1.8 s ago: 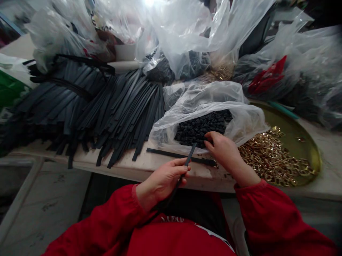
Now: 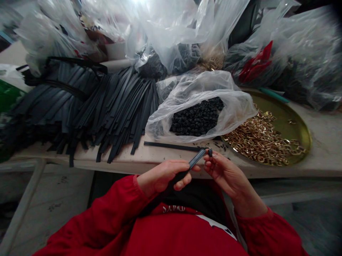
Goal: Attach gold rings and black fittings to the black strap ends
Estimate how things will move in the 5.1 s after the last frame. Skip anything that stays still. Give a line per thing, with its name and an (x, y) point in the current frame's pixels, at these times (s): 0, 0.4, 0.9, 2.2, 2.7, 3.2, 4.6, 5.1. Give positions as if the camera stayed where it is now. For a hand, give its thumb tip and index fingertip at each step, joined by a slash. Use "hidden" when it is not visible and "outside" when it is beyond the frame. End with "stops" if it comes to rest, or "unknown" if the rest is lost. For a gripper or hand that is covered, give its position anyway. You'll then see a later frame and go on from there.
black strap: (182, 173) (190, 172) (195, 172) hidden hidden (220, 181) hidden hidden
small black loop fitting: (210, 152) (207, 160) (199, 169) hidden hidden hidden hidden hidden
left hand: (190, 166)/(201, 171) (189, 176)/(198, 178) (197, 174)/(197, 181) unknown
right hand: (211, 156)/(208, 152) (209, 161)/(206, 161) (202, 169)/(196, 166) unknown

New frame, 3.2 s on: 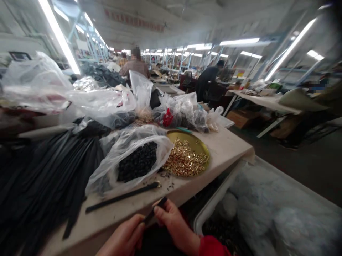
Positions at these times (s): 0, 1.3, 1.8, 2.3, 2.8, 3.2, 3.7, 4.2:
black strap: (150, 215) hidden hidden (138, 208) (139, 214) (141, 215) (136, 225) (138, 226)
gold ring: hidden hidden hidden (148, 208) (146, 217) (150, 203) (139, 221) (138, 225)

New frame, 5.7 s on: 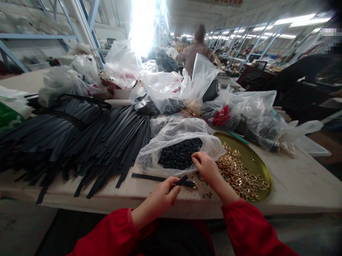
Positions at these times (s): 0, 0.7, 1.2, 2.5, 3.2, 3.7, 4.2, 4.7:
black strap: (177, 184) (183, 179) (179, 200) (177, 220) (176, 225) (180, 230) (181, 232) (186, 246)
gold ring: hidden hidden hidden hidden (184, 220) (195, 222) (196, 228) (198, 234)
small black loop fitting: (192, 156) (192, 173) (187, 194) (183, 215) hidden hidden hidden hidden
left hand: (180, 189)/(182, 189) (183, 181)/(184, 188) (180, 200)/(179, 207) (178, 222)/(184, 214) (178, 222)/(173, 218) (182, 235)/(186, 228) (183, 237)/(186, 231) (189, 245)/(185, 241)
right hand: (193, 161)/(192, 162) (197, 173)/(194, 176) (191, 194)/(191, 190) (185, 216)/(185, 210) (182, 227)/(186, 225) (185, 224)/(186, 224) (185, 226)/(187, 227) (191, 235)/(192, 237)

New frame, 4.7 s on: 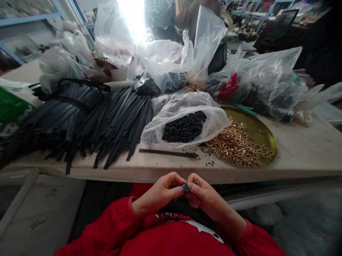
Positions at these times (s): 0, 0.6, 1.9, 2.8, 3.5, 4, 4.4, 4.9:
black strap: (184, 188) (185, 191) (178, 178) (164, 156) (166, 153) stops
black strap: hidden hidden hidden hidden (163, 145) (159, 158) (164, 173) (178, 160)
small black loop fitting: hidden hidden hidden hidden hidden (184, 130) (186, 154) (185, 157)
left hand: (188, 189)/(185, 188) (189, 190)/(186, 201) (178, 177)/(174, 182) (119, 137)/(122, 135) (170, 152)/(171, 152) (173, 142)/(180, 144) (175, 163)/(183, 161) (179, 163)/(180, 170)
right hand: (190, 183)/(192, 187) (188, 186)/(191, 190) (187, 174)/(181, 172) (189, 164)/(190, 156) (185, 147)/(183, 145) (186, 130)/(185, 129) (185, 156)/(185, 155) (188, 158)/(187, 159)

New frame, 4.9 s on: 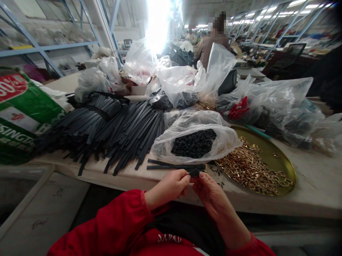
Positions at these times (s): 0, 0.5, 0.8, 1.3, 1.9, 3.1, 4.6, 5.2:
black strap: (190, 176) (190, 180) (193, 188) (202, 184) (200, 176) (187, 188) (191, 191) (189, 192)
small black loop fitting: (197, 173) (197, 179) (196, 188) hidden hidden hidden hidden hidden
gold ring: hidden hidden hidden hidden (237, 159) (193, 185) (190, 191) (189, 192)
left hand: (191, 178)/(191, 186) (187, 180)/(183, 189) (195, 189)/(192, 199) (201, 186)/(200, 182) (203, 175)/(199, 181) (188, 189)/(188, 197) (190, 198)/(189, 198) (192, 198)/(187, 201)
right hand: (200, 174)/(198, 175) (200, 179)/(199, 175) (200, 190)/(199, 186) (208, 185)/(205, 182) (237, 160)/(236, 161) (196, 186)/(194, 182) (195, 193)/(195, 194) (192, 191)/(194, 192)

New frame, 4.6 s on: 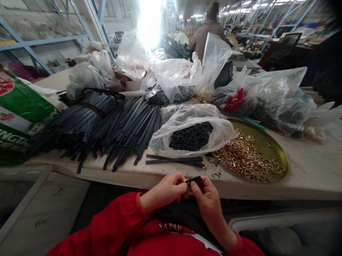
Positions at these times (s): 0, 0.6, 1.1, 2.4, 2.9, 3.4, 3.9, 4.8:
black strap: (188, 181) (187, 182) (181, 168) (181, 165) (178, 166) (179, 170) (179, 173) (182, 177)
small black loop fitting: hidden hidden hidden (190, 163) (183, 165) (186, 169) (185, 172) (184, 177)
left hand: (187, 188)/(186, 188) (189, 187)/(185, 190) (186, 170)/(189, 170) (184, 167)/(184, 171) (177, 166)/(177, 171) (180, 170)/(180, 177) (180, 174)/(178, 181) (179, 178)/(180, 185)
right hand: (192, 182)/(193, 184) (189, 181)/(192, 182) (197, 148)/(196, 155) (193, 165)/(195, 165) (186, 165)/(187, 169) (188, 168)/(187, 172) (186, 174)/(188, 173) (184, 182)/(180, 173)

